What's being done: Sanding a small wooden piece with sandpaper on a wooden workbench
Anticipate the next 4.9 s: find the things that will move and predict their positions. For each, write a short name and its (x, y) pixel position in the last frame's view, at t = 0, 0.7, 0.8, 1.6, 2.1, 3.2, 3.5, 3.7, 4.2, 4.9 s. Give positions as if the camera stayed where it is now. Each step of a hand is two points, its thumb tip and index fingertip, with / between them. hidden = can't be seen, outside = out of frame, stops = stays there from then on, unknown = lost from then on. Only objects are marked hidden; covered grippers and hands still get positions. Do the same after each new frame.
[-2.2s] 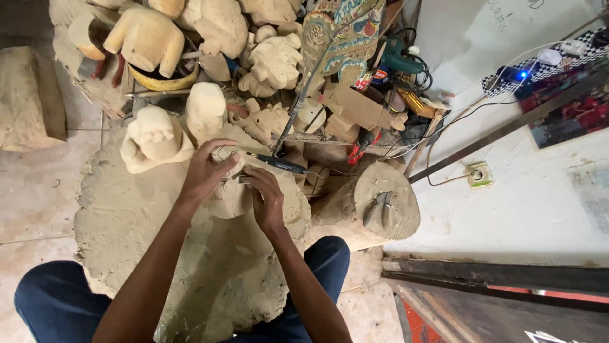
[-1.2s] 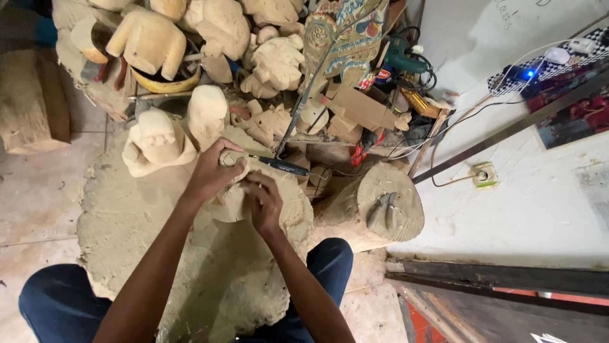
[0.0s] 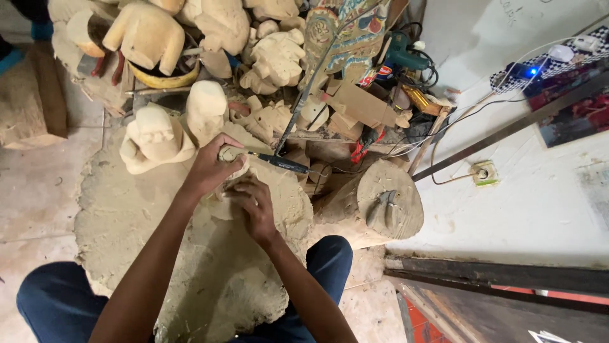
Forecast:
small piece of sandpaper: (229, 191) (255, 176) (246, 179) (256, 175) (255, 177) (256, 176) (259, 175) (263, 174) (256, 178) (254, 182)
right hand: (234, 195)/(228, 195) (254, 178)/(249, 176) (250, 183)/(242, 184) (258, 174)/(252, 170) (253, 179)/(255, 176) (257, 174)/(252, 174) (262, 171)/(257, 170) (266, 172)/(262, 170) (256, 179)/(251, 178) (252, 186)/(248, 185)

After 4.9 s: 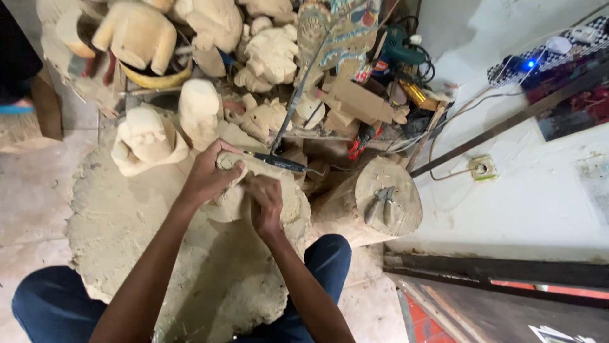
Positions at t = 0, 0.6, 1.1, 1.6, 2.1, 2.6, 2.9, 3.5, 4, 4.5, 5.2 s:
small piece of sandpaper: (248, 183) (246, 191) (249, 186) (241, 192) (252, 190) (254, 187) (252, 189) (248, 190) (245, 196) (243, 188) (246, 193)
left hand: (241, 164)/(240, 151) (242, 165)/(238, 153) (240, 159)/(229, 149) (235, 166)/(232, 160) (244, 168)/(245, 165) (242, 164)/(243, 161) (242, 167)/(243, 165) (240, 169)/(240, 165) stops
right hand: (247, 187)/(243, 185) (245, 193)/(239, 192) (253, 186)/(248, 184) (245, 193)/(238, 192) (255, 192)/(250, 191) (256, 184)/(249, 180) (255, 187)/(247, 185) (250, 190)/(243, 188) (247, 199)/(240, 199) (246, 189)/(241, 190) (246, 191)/(242, 187)

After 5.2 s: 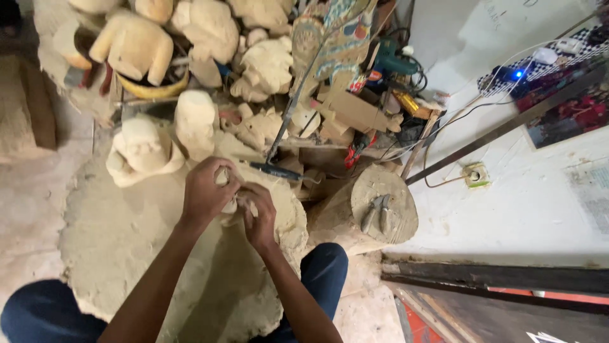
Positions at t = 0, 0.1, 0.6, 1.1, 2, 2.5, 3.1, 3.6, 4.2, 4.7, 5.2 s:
small piece of sandpaper: (242, 200) (243, 194) (250, 200) (248, 189) (261, 196) (244, 192) (246, 192) (247, 187) (240, 195) (243, 196) (248, 194)
left hand: (233, 175)/(234, 170) (230, 174)/(232, 169) (240, 174)/(241, 172) (237, 176)/(240, 170) (226, 178)/(203, 167) (238, 180)/(232, 160) (238, 169)/(236, 158) (241, 161)/(241, 154) (235, 166)/(240, 159) stops
right hand: (242, 198)/(238, 194) (246, 194)/(241, 192) (250, 200)/(244, 199) (249, 190)/(246, 190) (262, 196)/(257, 194) (249, 195)/(246, 194) (249, 194)/(245, 193) (251, 191)/(245, 190) (241, 197)/(235, 198) (242, 198)/(236, 199) (247, 195)/(243, 197)

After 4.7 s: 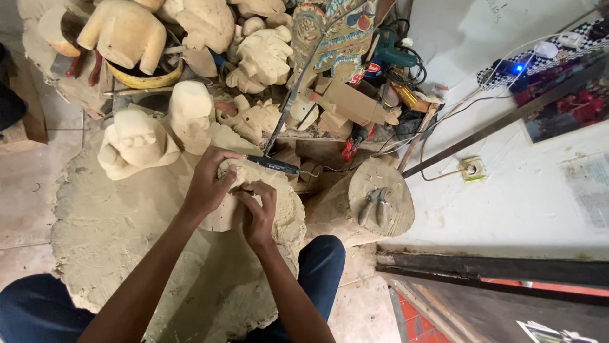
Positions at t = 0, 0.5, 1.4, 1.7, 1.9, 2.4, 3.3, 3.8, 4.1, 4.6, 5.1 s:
left hand: (234, 166)/(242, 157) (233, 163)/(239, 156) (238, 169)/(239, 160) (231, 172)/(231, 157) (232, 170)/(231, 155) (234, 175)/(230, 162) (237, 177)/(235, 164) (238, 172)/(240, 158) stops
right hand: (240, 193)/(234, 194) (245, 190)/(241, 192) (241, 193)/(236, 194) (245, 196)/(240, 193) (235, 199)/(231, 197) (239, 198)/(235, 201) (238, 204)/(234, 205) (235, 200)/(229, 199) (240, 194)/(236, 195) (259, 190)/(245, 190) (239, 194)/(236, 191)

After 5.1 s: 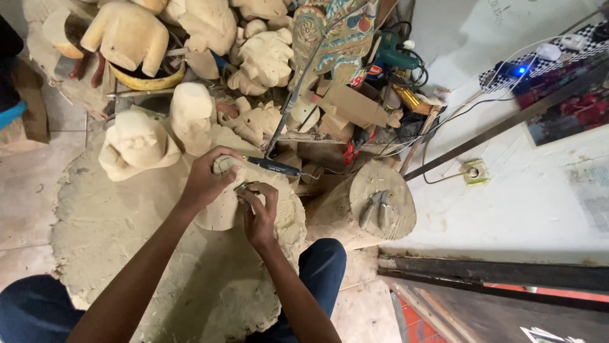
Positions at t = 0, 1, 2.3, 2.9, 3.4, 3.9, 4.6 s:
small piece of sandpaper: (242, 189) (243, 189) (244, 187) (228, 194) (259, 184) (242, 195) (239, 198)
left hand: (237, 168)/(241, 155) (242, 166)/(240, 155) (235, 162)/(233, 153) (230, 157)/(229, 150) (214, 159)/(207, 155) (207, 167)/(197, 168) (203, 222)/(189, 181)
right hand: (241, 196)/(238, 192) (243, 191)/(237, 189) (247, 188)/(239, 186) (228, 196)/(221, 198) (262, 184)/(254, 182) (241, 199)/(240, 192) (235, 203)/(233, 200)

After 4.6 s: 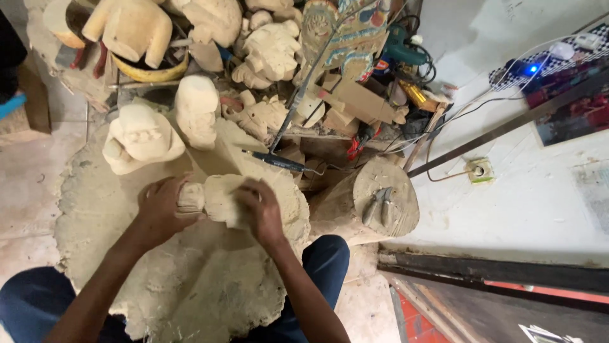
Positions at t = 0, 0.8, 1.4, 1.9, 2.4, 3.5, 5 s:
small carved wooden figure: (219, 199) (226, 195) (237, 190) (230, 190) (232, 190) (234, 186) (238, 190)
small piece of sandpaper: (240, 193) (235, 202) (243, 200) (238, 196) (234, 198) (243, 190) (255, 190)
left hand: (203, 218)/(189, 176) (227, 229)/(222, 171) (236, 225)/(230, 165) (237, 218)/(223, 160) (237, 221)/(225, 162) (241, 219)/(227, 163) (243, 222)/(228, 164)
right hand: (236, 198)/(234, 196) (236, 207)/(230, 205) (243, 206)/(239, 205) (239, 201)/(235, 197) (234, 205)/(229, 202) (246, 195)/(240, 193) (257, 195)/(253, 190)

